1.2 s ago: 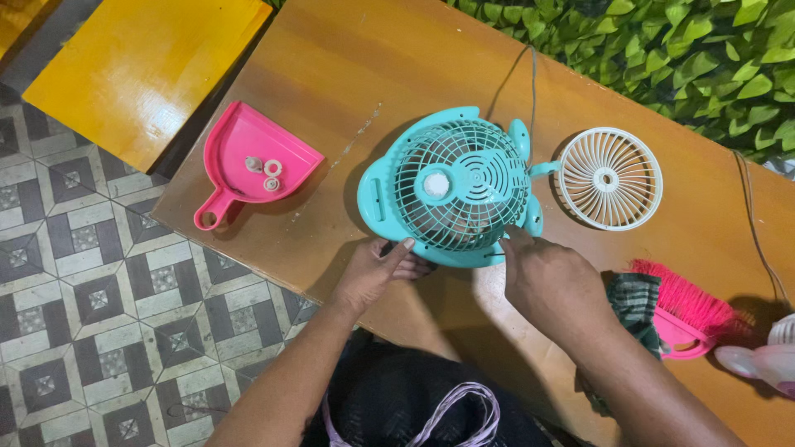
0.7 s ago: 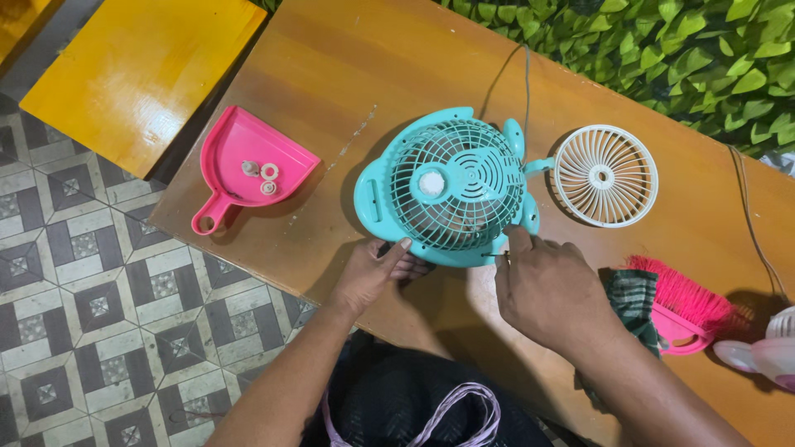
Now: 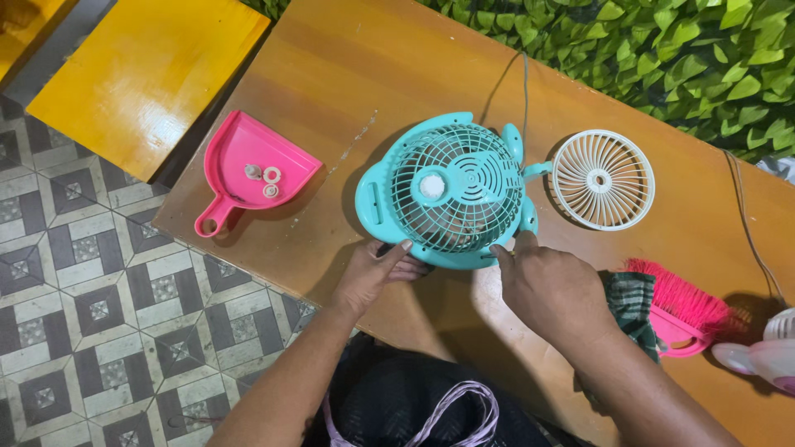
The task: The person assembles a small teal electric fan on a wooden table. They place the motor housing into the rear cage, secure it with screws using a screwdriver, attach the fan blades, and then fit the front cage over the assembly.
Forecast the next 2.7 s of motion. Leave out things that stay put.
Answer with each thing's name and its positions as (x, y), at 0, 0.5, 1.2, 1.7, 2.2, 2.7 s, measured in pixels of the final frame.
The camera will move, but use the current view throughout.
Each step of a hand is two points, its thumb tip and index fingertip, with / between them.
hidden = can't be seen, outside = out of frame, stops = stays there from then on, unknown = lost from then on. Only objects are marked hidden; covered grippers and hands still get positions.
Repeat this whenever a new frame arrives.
teal electric fan: (450, 190) (448, 191) (444, 189) (443, 189) (450, 186) (471, 203)
yellow and black screwdriver: (507, 256) (505, 257) (502, 257) (499, 259) (558, 264) (527, 260)
left hand: (408, 242)/(412, 248) (407, 243)/(411, 247) (403, 243)/(407, 245) (403, 242)/(406, 245) (364, 204)/(368, 215) (413, 268)/(411, 276)
right hand: (502, 255)/(531, 248) (505, 267)/(512, 251) (499, 260)/(517, 255) (491, 248)/(516, 267) (555, 255)/(561, 263) (512, 257)/(524, 257)

